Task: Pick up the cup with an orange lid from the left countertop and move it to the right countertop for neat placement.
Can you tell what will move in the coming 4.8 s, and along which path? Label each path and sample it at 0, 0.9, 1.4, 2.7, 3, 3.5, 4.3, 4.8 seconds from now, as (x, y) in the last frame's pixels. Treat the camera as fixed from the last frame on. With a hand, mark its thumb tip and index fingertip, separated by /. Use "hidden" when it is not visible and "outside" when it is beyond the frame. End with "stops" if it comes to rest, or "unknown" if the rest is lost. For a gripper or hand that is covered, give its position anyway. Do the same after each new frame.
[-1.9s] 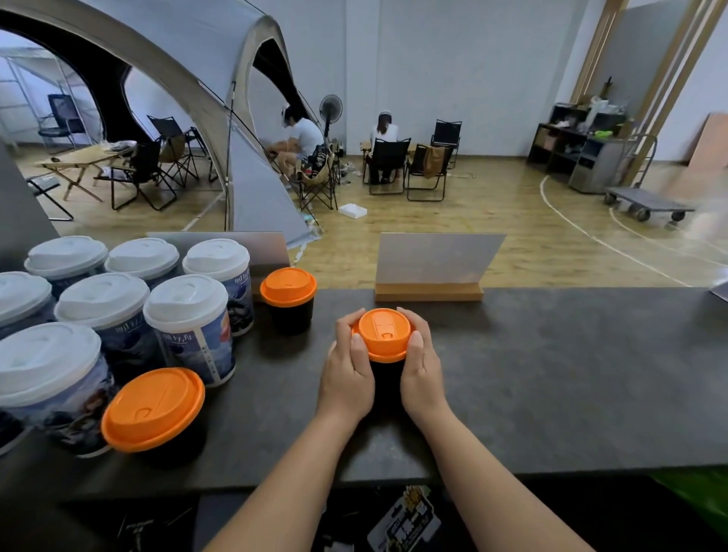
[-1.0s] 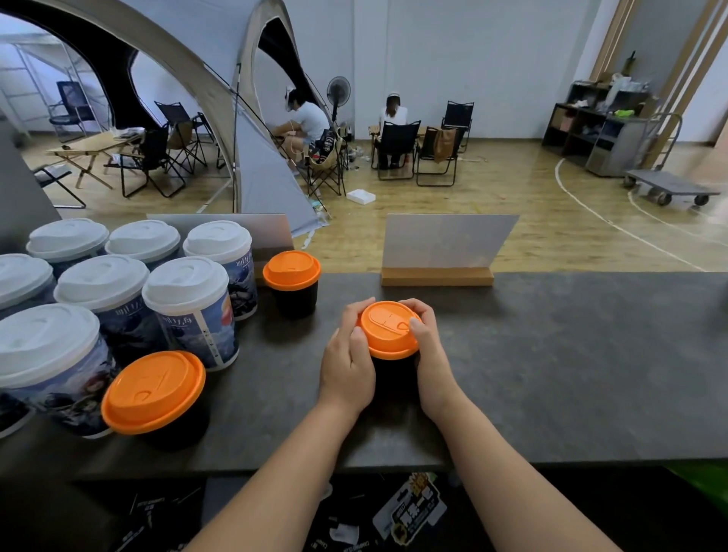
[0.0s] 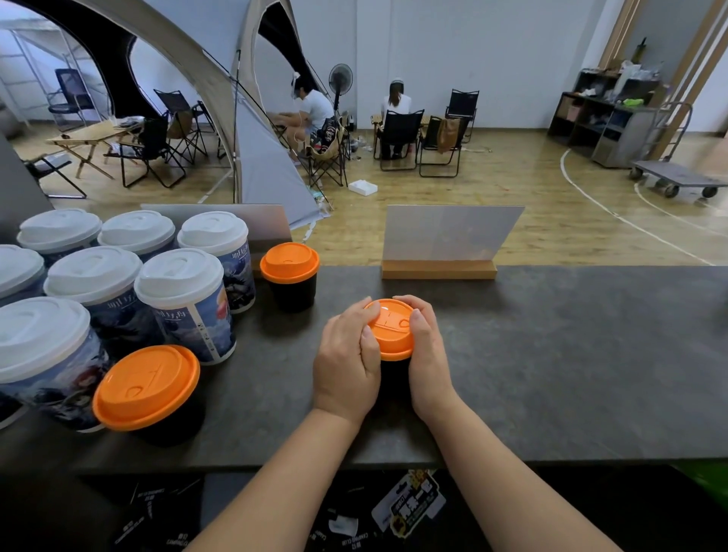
black cup with orange lid: (391, 341) (384, 338) (383, 339) outside outside outside outside outside
left hand: (361, 322)/(375, 306) (355, 319)/(368, 295) (357, 320)/(370, 295) outside outside outside outside outside
right hand: (407, 313)/(392, 300) (416, 313)/(395, 300) (412, 318)/(397, 301) outside outside outside outside outside

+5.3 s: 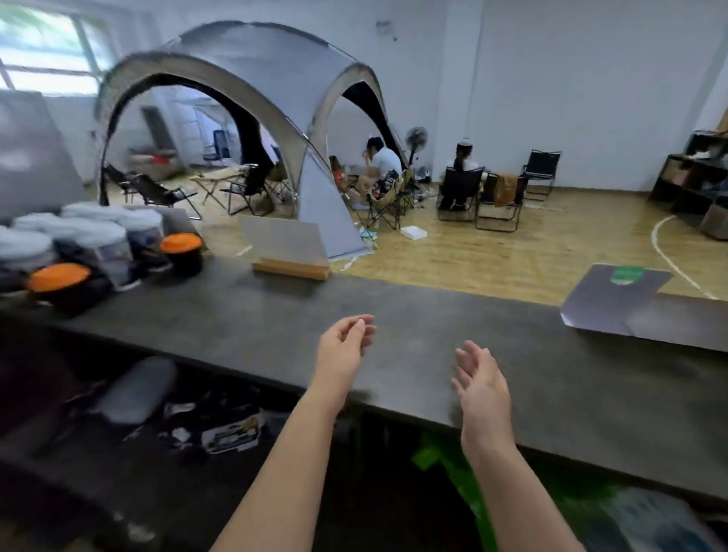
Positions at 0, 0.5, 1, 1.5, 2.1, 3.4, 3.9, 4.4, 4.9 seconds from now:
black cup with orange lid: (183, 253) (183, 253) (183, 253) (184, 258) (174, 286) (157, 280) (163, 281) (172, 285) (171, 286)
left hand: (361, 327)/(377, 324) (117, 331)/(135, 325) (145, 266)/(155, 266) (168, 248)/(182, 255) (158, 270)/(179, 263) (151, 268)/(167, 260) (155, 268)/(177, 268) (154, 268)/(178, 269) (159, 266)/(177, 259)
right hand: (482, 351)/(463, 339) (246, 319)/(246, 310) (211, 260)/(212, 258) (190, 245)/(186, 252) (189, 272)/(197, 268) (156, 270)/(182, 263) (159, 269)/(184, 264) (183, 269)/(192, 266) (188, 269)/(186, 267)

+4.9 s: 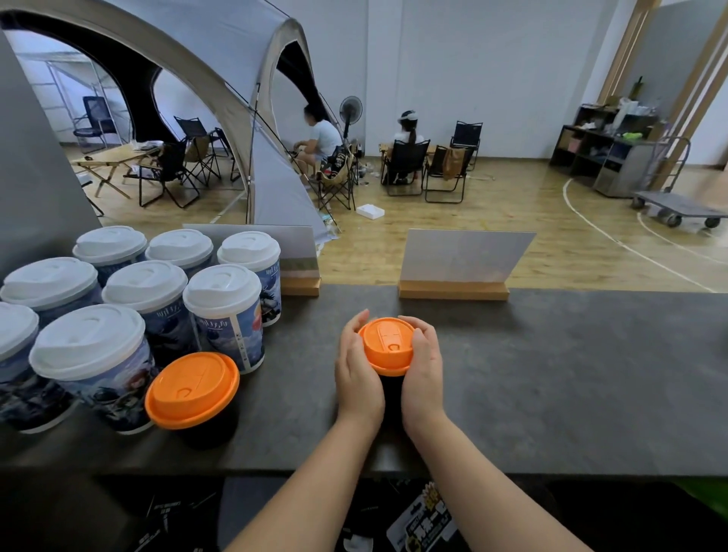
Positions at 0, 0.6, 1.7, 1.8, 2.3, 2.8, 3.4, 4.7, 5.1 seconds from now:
black cup with orange lid: (388, 357) (388, 352) (385, 362) (386, 361) (389, 364) (387, 362) (388, 364) (409, 380) (691, 448)
left hand: (355, 329)/(373, 312) (355, 343)/(370, 319) (394, 381)/(378, 319) (392, 379)/(376, 316) (383, 365)/(377, 318) (388, 369)/(374, 314) (373, 355)/(369, 317) (405, 424)/(392, 358) (648, 479)/(606, 386)
right hand: (413, 327)/(398, 322) (421, 337)/(401, 323) (403, 373)/(386, 320) (403, 373)/(386, 321) (401, 365)/(396, 327) (396, 374)/(386, 320) (392, 375)/(397, 324) (450, 368)/(445, 347) (685, 418)/(655, 379)

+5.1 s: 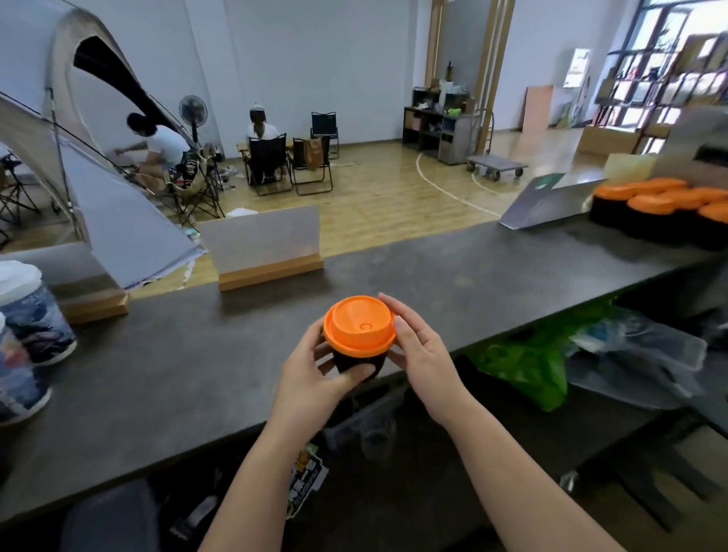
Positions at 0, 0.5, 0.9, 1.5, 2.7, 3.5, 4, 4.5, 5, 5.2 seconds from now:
black cup with orange lid: (359, 337) (594, 304) (640, 239) (724, 217) outside outside hidden hidden hidden hidden
left hand: (376, 371)/(347, 314) (553, 347)/(533, 295) (613, 283)/(595, 244) (709, 250)/(679, 221) (705, 248)/(680, 225) (564, 267)/(561, 251) (353, 424)/(348, 398) (41, 510)/(31, 482) outside outside
right hand: (394, 319)/(378, 298) (585, 300)/(567, 298) (638, 249)/(621, 245) outside/(713, 224) (726, 234)/(709, 229) (652, 256)/(639, 249) (445, 330)/(427, 326) (219, 368)/(193, 368) (26, 409)/outside (8, 403)/outside

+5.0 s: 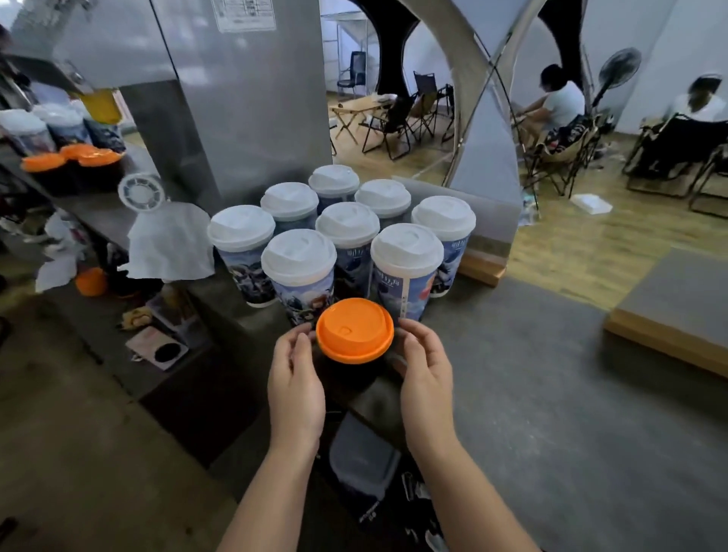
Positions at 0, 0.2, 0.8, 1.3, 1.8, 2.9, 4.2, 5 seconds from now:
black cup with orange lid: (355, 343) (363, 340) (544, 371) (566, 381) (569, 378) (563, 383) (558, 383) (566, 392)
left hand: (297, 334)/(311, 323) (318, 324)/(340, 316) (503, 325)/(521, 343) (537, 335)/(570, 322) (539, 343)/(566, 327) (529, 343)/(547, 336) (525, 344)/(555, 330) (534, 353)/(566, 338)
right hand: (407, 337)/(395, 322) (405, 329)/(392, 318) (620, 374)/(594, 353) (631, 375)/(609, 344) (628, 379)/(606, 347) (629, 386)/(604, 359) (606, 378)/(593, 347) (627, 390)/(604, 354)

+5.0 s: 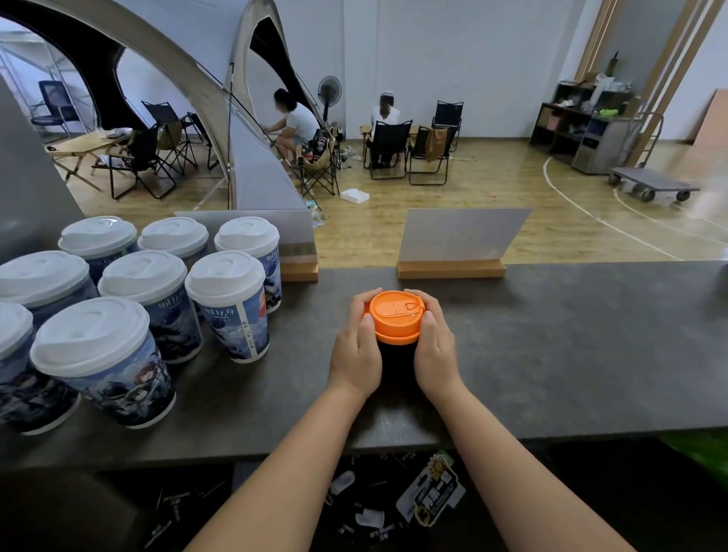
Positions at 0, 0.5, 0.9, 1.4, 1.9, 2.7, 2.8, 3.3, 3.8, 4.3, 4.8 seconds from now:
black cup with orange lid: (397, 329) (397, 329) (395, 327) (392, 326) (391, 328) (395, 327) (393, 327) (400, 329) (696, 352) outside outside
left hand: (367, 313)/(382, 293) (369, 313)/(381, 293) (369, 313)/(378, 294) (364, 310)/(373, 287) (365, 313)/(366, 305) (368, 313)/(376, 290) (368, 313)/(376, 290) (370, 312)/(368, 285) (640, 324)/(658, 316) outside outside
right hand: (425, 307)/(406, 293) (421, 307)/(405, 294) (409, 313)/(410, 291) (416, 311)/(406, 290) (427, 311)/(414, 300) (421, 309)/(403, 292) (422, 309)/(404, 291) (425, 313)/(410, 303) outside/(712, 334) outside outside

